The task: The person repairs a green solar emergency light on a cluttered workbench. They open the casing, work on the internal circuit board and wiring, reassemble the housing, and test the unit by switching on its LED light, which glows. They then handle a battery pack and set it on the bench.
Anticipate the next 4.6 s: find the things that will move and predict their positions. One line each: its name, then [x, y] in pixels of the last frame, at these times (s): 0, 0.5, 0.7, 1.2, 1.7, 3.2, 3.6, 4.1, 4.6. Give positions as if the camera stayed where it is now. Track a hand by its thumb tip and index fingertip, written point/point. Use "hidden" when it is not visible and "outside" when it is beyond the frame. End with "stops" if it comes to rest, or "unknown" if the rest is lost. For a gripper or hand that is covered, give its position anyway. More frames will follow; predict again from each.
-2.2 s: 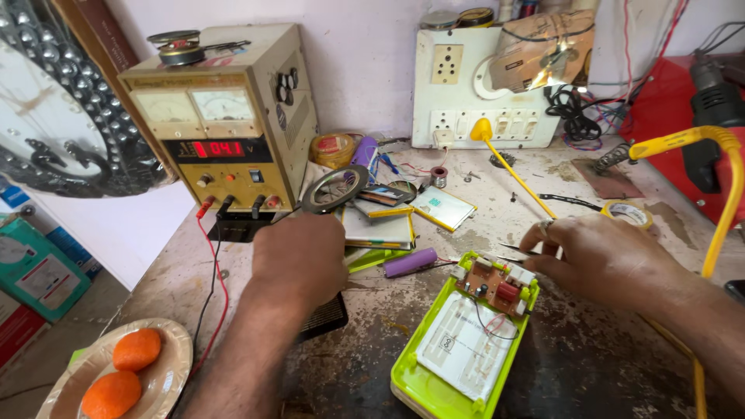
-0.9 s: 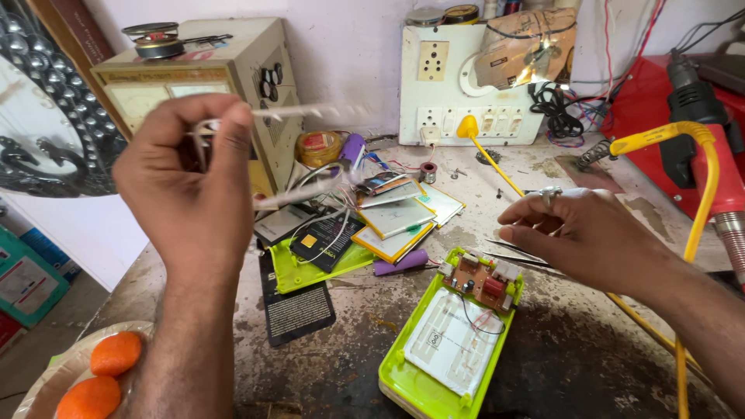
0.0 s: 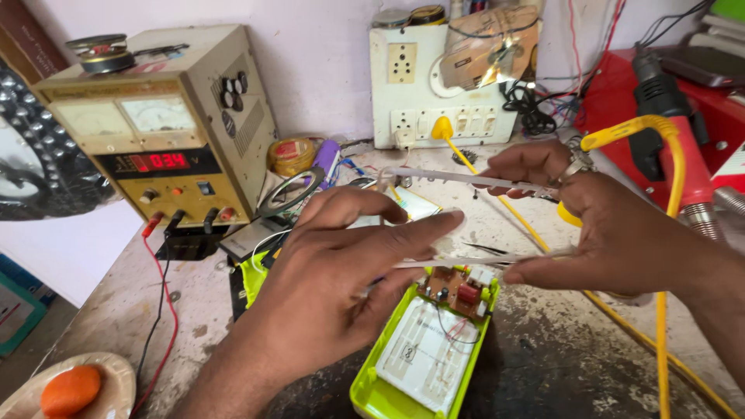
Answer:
green solar emergency light body: [426, 347] [438, 330] [432, 331] [444, 319] stops
white plastic rim frame: [477, 221] [495, 195] [488, 204] [464, 294] [448, 289] [439, 284] [449, 303] [445, 309] [450, 311]
left hand: [412, 282]/[448, 215] [447, 379]/[394, 286] [412, 383]/[386, 318] [409, 277]/[417, 271] [403, 341]/[407, 245] [370, 264]/[389, 247] [383, 274]/[403, 259] [388, 282]/[403, 263] [384, 282]/[404, 266]
right hand: [512, 284]/[491, 175] [508, 250]/[521, 121] [513, 266]/[505, 144] [507, 329]/[458, 183] [495, 324]/[451, 194] [528, 317]/[514, 292] [539, 325]/[530, 303] [529, 332]/[526, 321] [524, 284]/[523, 276]

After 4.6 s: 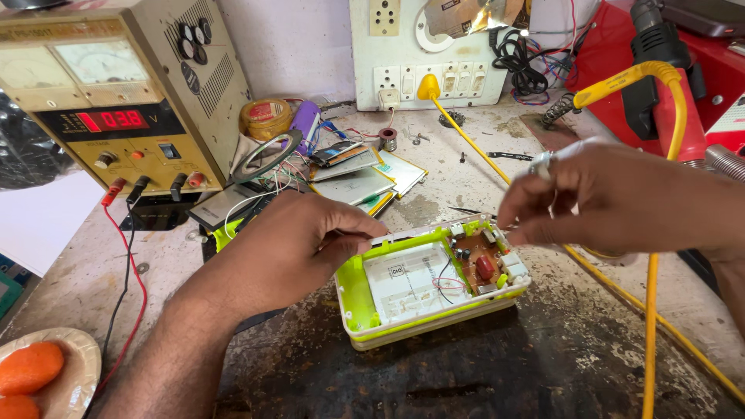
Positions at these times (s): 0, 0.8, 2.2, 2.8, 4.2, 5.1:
white plastic rim frame: [431, 277] [433, 274] [432, 275] [431, 275] [429, 277] [428, 293]
left hand: [362, 248]/[383, 231] [332, 249]/[373, 238] [360, 259]/[365, 254] [354, 258]/[366, 258] [355, 249]/[365, 252] [386, 271]/[394, 239]
right hand: [508, 248]/[507, 239] [484, 224]/[479, 212] [479, 222]/[481, 211] [479, 216]/[468, 208] [465, 207]/[458, 207] [527, 293]/[513, 243]

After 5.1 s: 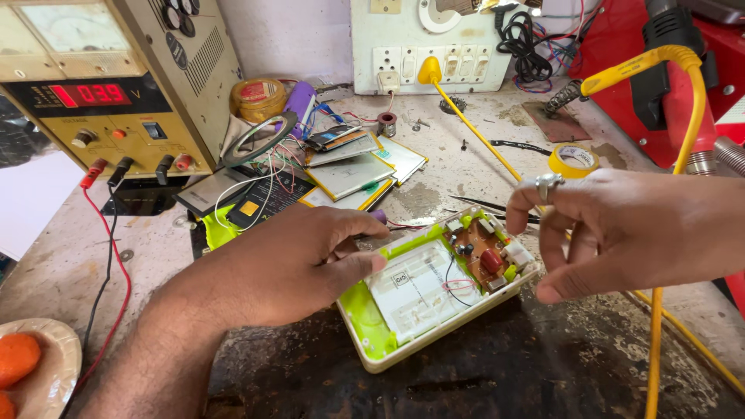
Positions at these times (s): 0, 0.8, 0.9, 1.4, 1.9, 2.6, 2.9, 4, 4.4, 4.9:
green solar emergency light body: [433, 289] [464, 302] [467, 302] [468, 306] [451, 278] [464, 263] [460, 267] [460, 265] [468, 264] [471, 271]
white plastic rim frame: [435, 287] [470, 300] [471, 301] [471, 305] [455, 275] [466, 258] [462, 261] [464, 259] [471, 262] [473, 271]
left hand: [393, 264]/[399, 230] [399, 256]/[384, 186] [422, 244]/[392, 194] [419, 258]/[398, 209] [429, 278]/[372, 237] [423, 311]/[405, 192] [430, 329]/[390, 207] [419, 334]/[380, 219] [417, 332]/[382, 213] [423, 357]/[389, 224]
right hand: [536, 287]/[520, 235] [462, 192]/[454, 205] [459, 192]/[456, 209] [485, 239]/[468, 200] [485, 232]/[451, 161] [517, 216]/[492, 207] [531, 226]/[488, 202] [493, 206]/[491, 217] [509, 196]/[499, 213] [542, 219]/[520, 223]

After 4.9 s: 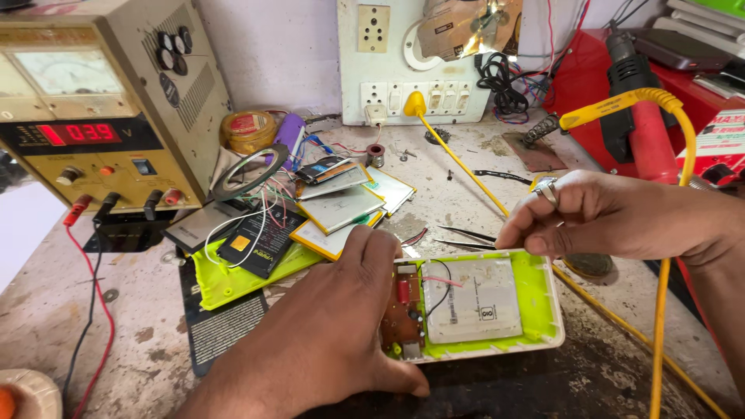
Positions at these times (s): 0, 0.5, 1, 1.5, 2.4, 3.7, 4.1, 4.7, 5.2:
green solar emergency light body: [468, 305] [470, 306] [464, 316] [460, 215] [476, 208] [473, 315] [472, 321] stops
white plastic rim frame: [469, 304] [471, 306] [464, 317] [469, 251] [484, 276] [476, 309] [473, 321] stops
left hand: [426, 396]/[388, 260] [422, 391]/[386, 247] [414, 359]/[364, 262] [363, 250]/[365, 180] [387, 230]/[389, 186] [207, 141]/[217, 139] [226, 251]/[207, 250] [282, 276]/[286, 271] [252, 268]/[287, 232]
right hand: [531, 251]/[510, 254] [525, 256]/[492, 231] [487, 322]/[440, 255] [512, 207]/[500, 161] [518, 197]/[524, 142] [487, 301]/[462, 257] [489, 271]/[460, 228] [488, 229]/[468, 202] [472, 292]/[451, 284]

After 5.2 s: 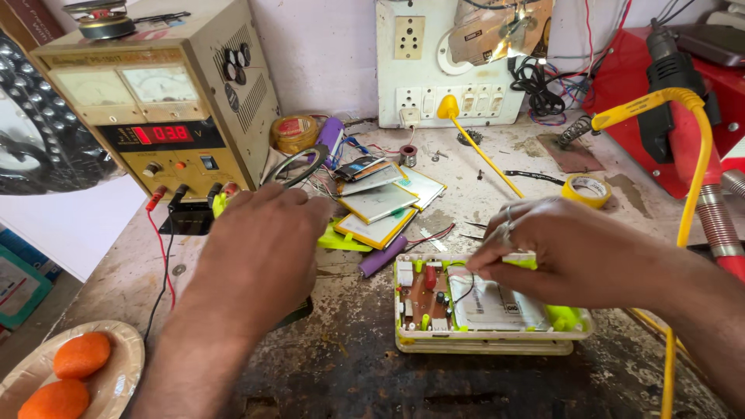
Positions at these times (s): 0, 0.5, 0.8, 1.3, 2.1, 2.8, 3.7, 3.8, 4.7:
white plastic rim frame: [491, 297] [491, 297] [491, 297] [491, 297] [491, 297] [491, 297] [491, 297] [491, 297] [470, 333]
green plastic back cover: [293, 227] [308, 252] [391, 191] [395, 183] [303, 130] [468, 259] [482, 284] [483, 285] [479, 291]
flat dark battery pack: hidden [303, 298] [409, 228] [426, 208] [395, 177] [372, 192] stops
left hand: [292, 243]/[322, 214] [254, 244]/[288, 220] [362, 166]/[382, 153] [361, 167]/[379, 162] [287, 121]/[320, 141] [442, 222]/[457, 214] [416, 288]/[416, 251] [416, 291]/[418, 254] [425, 312]/[421, 257]
right hand: [487, 275]/[469, 268] [509, 222]/[508, 217] [490, 234]/[487, 122] [441, 212]/[449, 167] [411, 162]/[417, 151] [509, 298]/[515, 243] [519, 329]/[482, 253] [524, 328]/[490, 263] [506, 345]/[466, 258]

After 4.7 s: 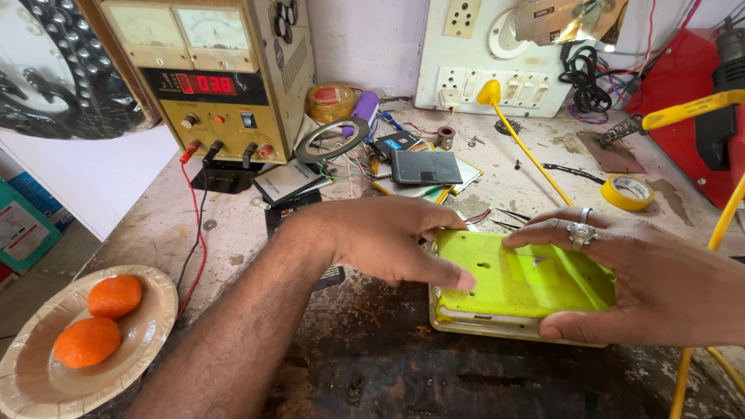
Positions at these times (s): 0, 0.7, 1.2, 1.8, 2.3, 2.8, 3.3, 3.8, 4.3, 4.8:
green solar emergency light body: [524, 303] [522, 299] [526, 297] [543, 263] [546, 200] [533, 215] [526, 220] [523, 194] [525, 199] [543, 166]
white plastic rim frame: [506, 319] [510, 323] [526, 326] [534, 267] [541, 213] [532, 235] [523, 242] [522, 211] [522, 223] [546, 183]
green plastic back cover: [526, 276] [527, 280] [535, 283] [544, 279] [546, 237] [533, 248] [525, 256] [520, 220] [522, 231] [546, 194]
left hand: [472, 290]/[462, 238] [482, 297]/[458, 240] [491, 317]/[443, 246] [496, 304]/[496, 189] [547, 258]/[529, 145] [522, 257]/[536, 170] [512, 261]/[527, 171] [481, 227]/[511, 140] [477, 231]/[502, 157] [498, 203]/[486, 138]
right hand: [547, 333]/[509, 243] [535, 362]/[503, 209] [536, 304]/[522, 235] [550, 314]/[529, 225] [515, 268]/[520, 207] [559, 284]/[546, 189] [544, 281]/[547, 185] [524, 245]/[550, 163] [530, 242]/[570, 152] [561, 218]/[609, 140]

